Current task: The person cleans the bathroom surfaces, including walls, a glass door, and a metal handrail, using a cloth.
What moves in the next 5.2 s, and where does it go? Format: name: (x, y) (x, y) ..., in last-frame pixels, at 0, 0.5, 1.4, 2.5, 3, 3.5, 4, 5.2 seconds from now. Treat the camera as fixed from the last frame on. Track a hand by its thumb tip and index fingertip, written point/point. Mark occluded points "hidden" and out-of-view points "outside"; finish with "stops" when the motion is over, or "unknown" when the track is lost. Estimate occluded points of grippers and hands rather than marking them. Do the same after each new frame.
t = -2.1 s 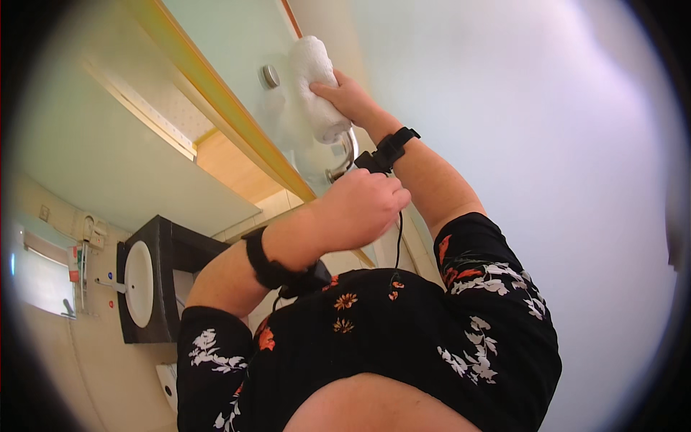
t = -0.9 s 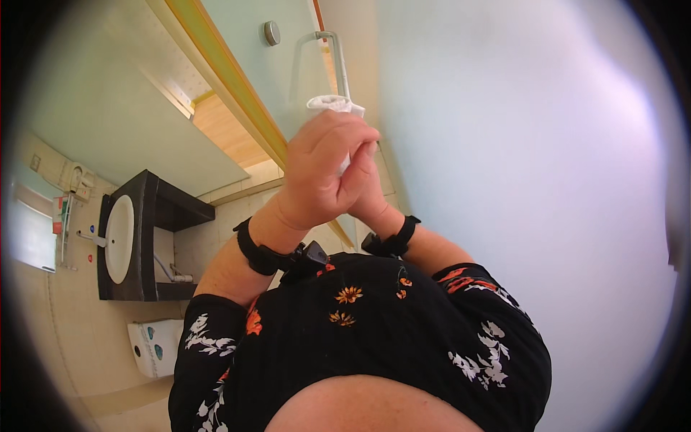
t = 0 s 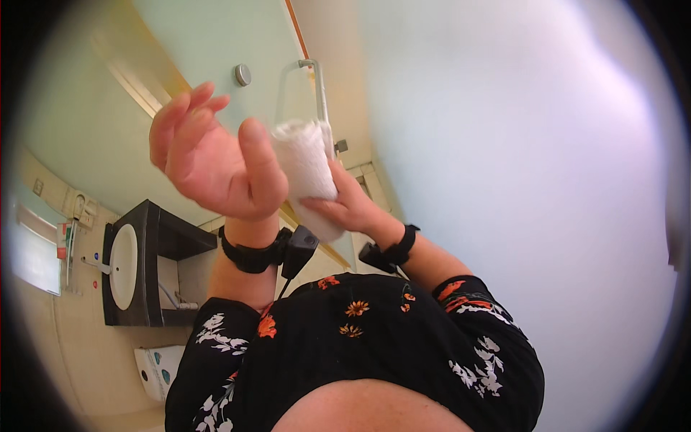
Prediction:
rolled white towel: (309, 178) (284, 126) (248, 85) (247, 116) outside (185, 107) (144, 49) outside
frosted glass door with metal handrail: (272, 78) (272, 78) (225, 64) (212, 92) (209, 88) (211, 78) (209, 69) (209, 69)
left hand: (234, 118)/(199, 113) (219, 160)/(193, 148) (241, 156)/(213, 129) (128, 152)/(128, 152) (122, 172)/(125, 171) (122, 162)/(124, 164) (168, 123)/(164, 119) (174, 164)/(175, 163)
right hand: (307, 202)/(304, 158) (283, 160)/(283, 108) (235, 106)/(240, 79) (248, 126)/(251, 96) (248, 6)/outside (198, 110)/(184, 114) (163, 50)/(142, 48) unknown

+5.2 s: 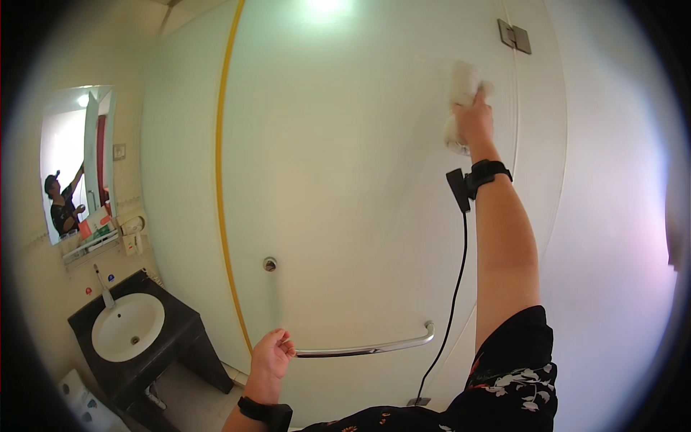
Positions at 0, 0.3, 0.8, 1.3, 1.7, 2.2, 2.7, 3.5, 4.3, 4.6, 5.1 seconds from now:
rolled white towel: (464, 103) (321, 85) (413, 114) (438, 155) (509, 187) (447, 225) (506, 207) (507, 279) (511, 300) (500, 282) (474, 255)
left hand: (278, 332)/(280, 333) (274, 339)/(275, 340) (302, 346)/(304, 348) (325, 344)/(327, 346) (322, 351)/(322, 352) (335, 355)/(337, 356) (337, 361)/(339, 364) (337, 375)/(338, 376) (380, 377)/(380, 380) (404, 375)/(403, 376) (380, 377)/(380, 378)
right hand: (458, 103)/(477, 86) (332, 113)/(321, 83) (420, 127)/(424, 101) (440, 182)/(449, 146) (499, 186)/(508, 177) (453, 248)/(458, 223) (497, 212)/(521, 188) (500, 277)/(513, 271) (504, 297)/(511, 294) (488, 290)/(509, 278) (459, 276)/(476, 257)

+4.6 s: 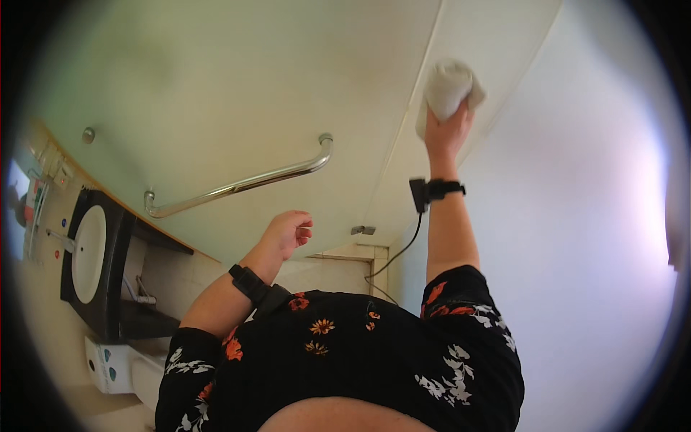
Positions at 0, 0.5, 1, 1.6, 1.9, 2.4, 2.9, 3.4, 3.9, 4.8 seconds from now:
rolled white towel: (449, 95) (395, 44) (436, 36) outside outside (151, 23) (91, 143) (118, 190) outside (407, 107)
left hand: (307, 216)/(307, 216) (278, 219)/(279, 220) (249, 224)/(251, 226) (229, 230)/(231, 232) (217, 237)/(219, 239) (200, 245)/(203, 247) (186, 257)/(189, 258) (189, 254)/(192, 255) (202, 248)/(204, 250) (222, 252)/(224, 254)
right hand: (428, 103)/(464, 94) (372, 73)/(399, 48) (410, 44)/(451, 33) outside outside (196, 31)/(157, 18) (113, 125)/(93, 138) (131, 185)/(128, 185) (241, 4)/outside (374, 120)/(406, 112)

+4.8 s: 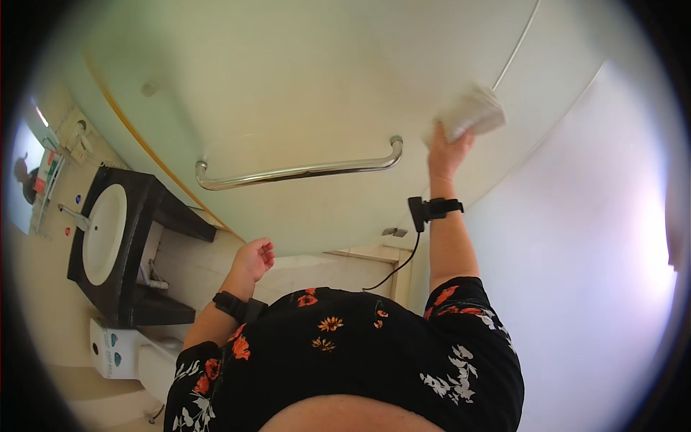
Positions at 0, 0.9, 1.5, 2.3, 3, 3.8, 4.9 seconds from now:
rolled white towel: (468, 114) (407, 154) (404, 151) (379, 127) (228, 151) (328, 139) (232, 176)
frosted glass door with metal handrail: (281, 65) (281, 65) (281, 65) (281, 65) (284, 72) (296, 68) (325, 80)
left hand: (266, 240)/(266, 243) (254, 251)/(256, 254) (259, 255)/(261, 258) (272, 242)/(274, 245) (208, 256)/(209, 258) (233, 236)/(234, 239) (186, 274)/(188, 276)
right hand: (438, 122)/(465, 118) (391, 153)/(400, 149) (391, 147)/(399, 145) (377, 146)/(387, 117) (240, 177)/(227, 149) (339, 160)/(346, 136) (217, 178)/(227, 173)

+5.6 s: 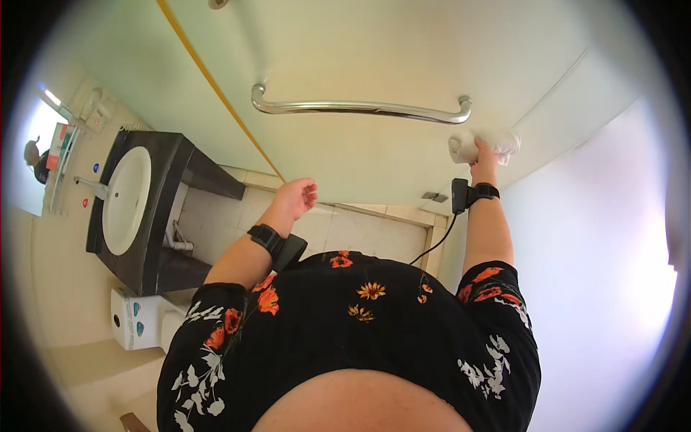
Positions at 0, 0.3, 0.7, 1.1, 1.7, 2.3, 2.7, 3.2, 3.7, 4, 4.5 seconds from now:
rolled white towel: (484, 146) (432, 158) (297, 131) (411, 144) (454, 177) (277, 120) (400, 164) (596, 128) (466, 190) (519, 163) (405, 80)
frosted glass door with metal handrail: (365, 22) (371, 18) (400, 15) (388, 10) (385, 13) (434, 33) (418, 23) (388, 10) stops
left hand: (309, 181)/(308, 184) (287, 202)/(287, 204) (202, 265)/(203, 267) (253, 223)/(254, 225) (307, 210)/(307, 213) (214, 193)/(215, 197) (252, 170)/(252, 173) (309, 153)/(309, 157) (281, 163)/(281, 168) (268, 171)/(268, 175) (294, 162)/(294, 165)
right hand: (470, 138)/(482, 139) (422, 151)/(429, 150) (285, 127)/(293, 127) (403, 136)/(409, 136) (443, 167)/(453, 167) (270, 112)/(276, 115) (392, 158)/(399, 155) (572, 127)/(594, 134) (465, 177)/(466, 185) (509, 147)/(523, 156) (436, 114)/(440, 77)

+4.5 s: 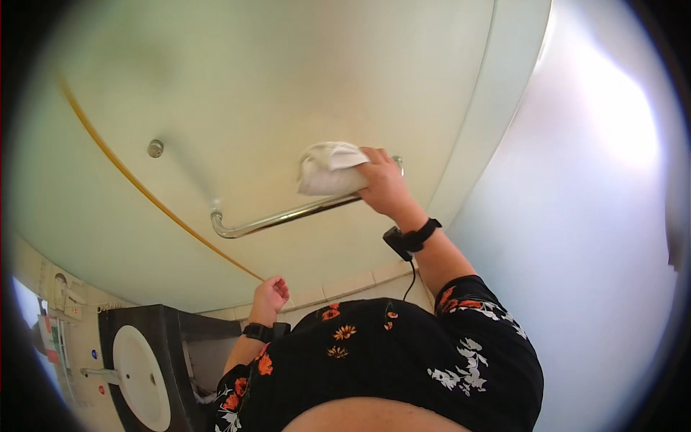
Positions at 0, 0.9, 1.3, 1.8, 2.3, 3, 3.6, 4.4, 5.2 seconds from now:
rolled white towel: (334, 168) (228, 194) outside (152, 182) (201, 179) (154, 127) (227, 249) (359, 199) (332, 217)
frosted glass door with metal handrail: (286, 108) (280, 90) (254, 90) stops
left hand: (277, 278)/(278, 281) (256, 297)/(258, 300) (248, 302)/(250, 305) (243, 312)/(245, 315) (239, 313)/(242, 315) (245, 314)/(247, 317) (253, 330)/(255, 332) (246, 322)/(248, 325) (244, 325)/(245, 326)
right hand: (369, 179)/(358, 151) (250, 192)/(232, 190) (229, 19)/outside (170, 179)/(163, 179) (223, 169)/(210, 169) (188, 124)/(164, 113) (234, 250)/(233, 250) (349, 193)/(356, 191) (328, 206)/(326, 208)

